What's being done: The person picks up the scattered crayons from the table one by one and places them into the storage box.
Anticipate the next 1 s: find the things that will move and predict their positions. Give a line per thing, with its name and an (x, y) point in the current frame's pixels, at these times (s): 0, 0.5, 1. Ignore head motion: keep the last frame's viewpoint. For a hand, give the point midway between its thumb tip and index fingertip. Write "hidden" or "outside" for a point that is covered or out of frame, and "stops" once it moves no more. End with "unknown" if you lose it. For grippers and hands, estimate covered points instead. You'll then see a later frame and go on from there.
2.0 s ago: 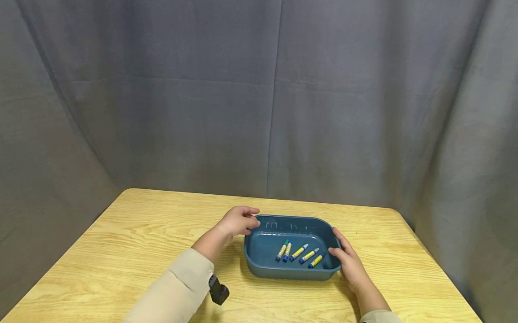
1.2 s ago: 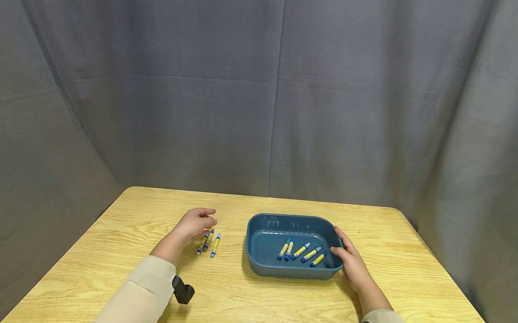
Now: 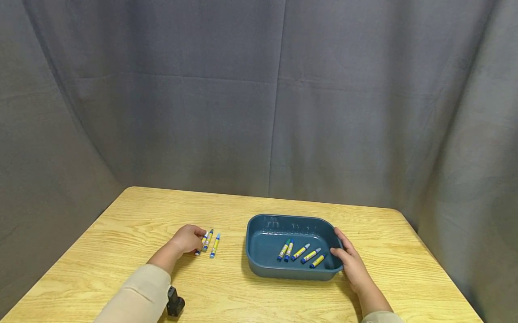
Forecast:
white crayon with yellow wrapper: (202, 243) (201, 241) (217, 227)
left hand: (206, 237) (207, 233) (222, 221)

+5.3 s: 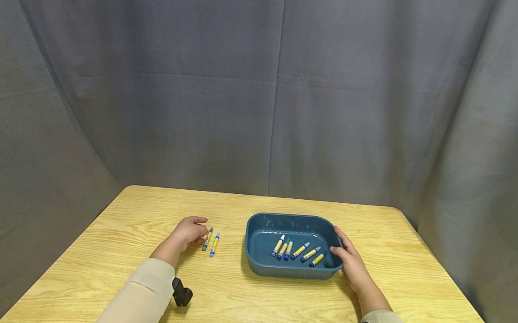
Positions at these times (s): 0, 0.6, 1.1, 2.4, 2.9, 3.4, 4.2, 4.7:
dark blue crayon with yellow wrapper: (207, 239) (208, 237) (207, 235) (271, 225) (275, 237) (275, 242) stops
left hand: (212, 223) (213, 231) (213, 228) (273, 219) (277, 231) (277, 235) (278, 240) (279, 234)

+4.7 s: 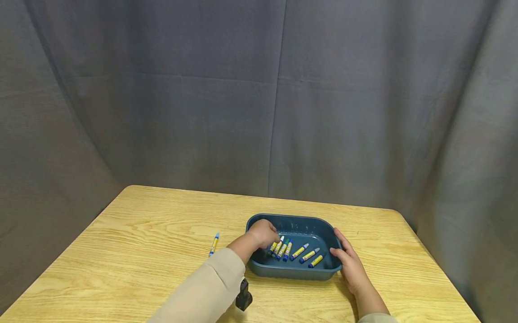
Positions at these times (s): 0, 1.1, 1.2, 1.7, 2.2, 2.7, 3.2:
light blue crayon with yellow wrapper: (215, 244) (215, 244) (215, 244) (215, 244) (214, 244) (218, 239) (242, 223)
left hand: (278, 235) (223, 219) (221, 221) (219, 233) (220, 237) (225, 230) (245, 217)

